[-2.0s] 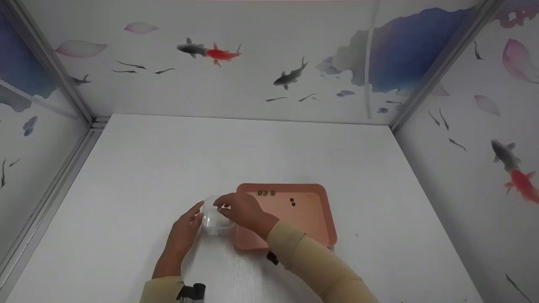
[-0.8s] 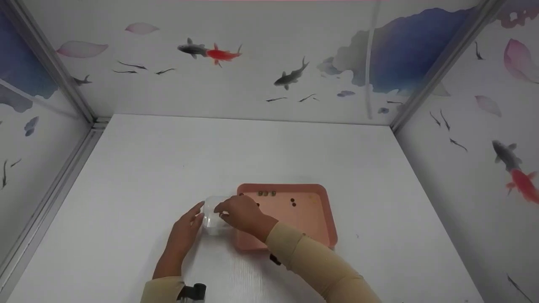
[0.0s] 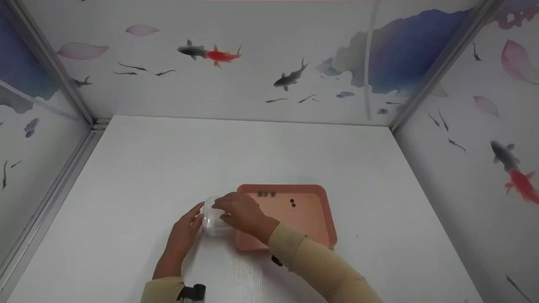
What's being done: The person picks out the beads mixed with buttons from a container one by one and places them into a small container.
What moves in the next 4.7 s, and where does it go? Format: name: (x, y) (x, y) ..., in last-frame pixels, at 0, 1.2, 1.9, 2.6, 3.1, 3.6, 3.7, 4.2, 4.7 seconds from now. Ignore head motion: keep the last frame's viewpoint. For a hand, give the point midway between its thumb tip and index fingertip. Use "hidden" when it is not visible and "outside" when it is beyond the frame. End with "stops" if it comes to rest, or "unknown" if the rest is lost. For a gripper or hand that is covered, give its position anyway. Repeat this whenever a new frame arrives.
right hand: (222, 211) (226, 202) (240, 193) (254, 188) (260, 185) (265, 185) (266, 185) (272, 186) (275, 189)

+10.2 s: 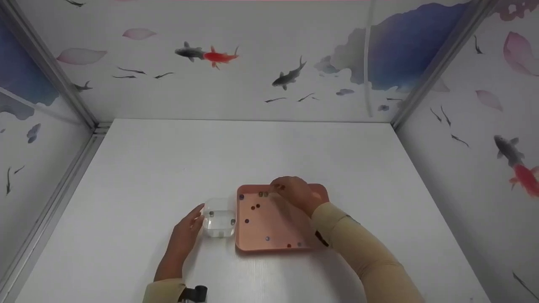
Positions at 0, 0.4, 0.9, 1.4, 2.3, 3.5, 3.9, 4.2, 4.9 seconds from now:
green glass bead: (277, 187) (280, 183) (281, 180) (280, 177) (275, 176) (255, 180) (249, 182) (244, 185) (233, 192)
right hand: (276, 189) (280, 186) (282, 181) (280, 177) (277, 176) (259, 180) (254, 182) (248, 185) (237, 192)

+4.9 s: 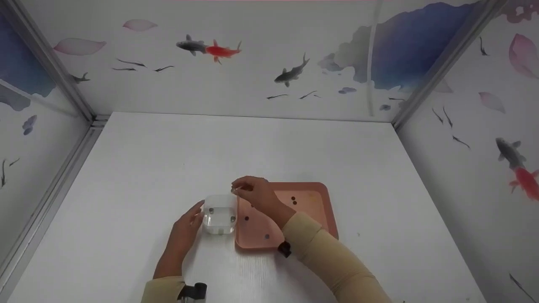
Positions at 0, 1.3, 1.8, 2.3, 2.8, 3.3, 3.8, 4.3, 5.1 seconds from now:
green glass bead: (233, 189) (219, 202) (218, 207) (218, 209) (219, 210) hidden hidden hidden (224, 231)
right hand: (237, 189) (223, 202) (222, 207) (222, 209) (222, 210) (221, 208) (220, 204) (221, 203) (235, 194)

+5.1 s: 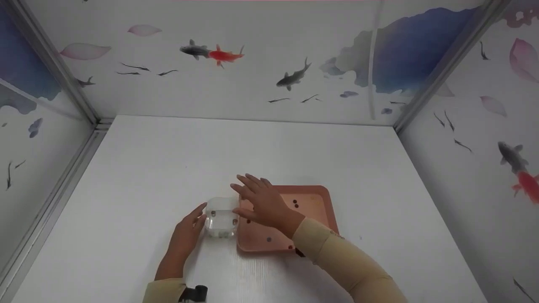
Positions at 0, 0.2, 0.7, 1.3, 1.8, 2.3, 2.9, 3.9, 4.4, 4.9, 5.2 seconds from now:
right hand: (238, 197) (241, 196) (247, 193) (255, 189) (261, 187) (265, 189) (271, 188) (273, 193) stops

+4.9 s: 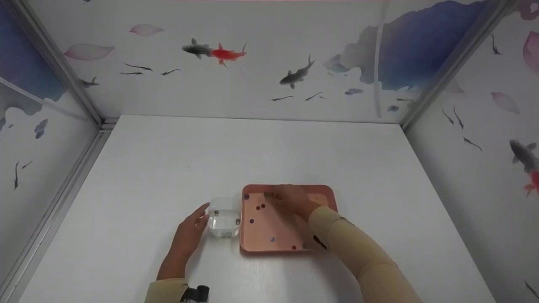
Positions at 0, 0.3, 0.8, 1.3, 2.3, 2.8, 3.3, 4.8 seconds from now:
green glass bead: (271, 194) (271, 195) (272, 195) (271, 195) (271, 194) (275, 187) (276, 182) (272, 179)
right hand: (272, 194) (273, 194) (273, 194) (271, 192) (273, 194) (276, 188) (279, 182) (276, 177)

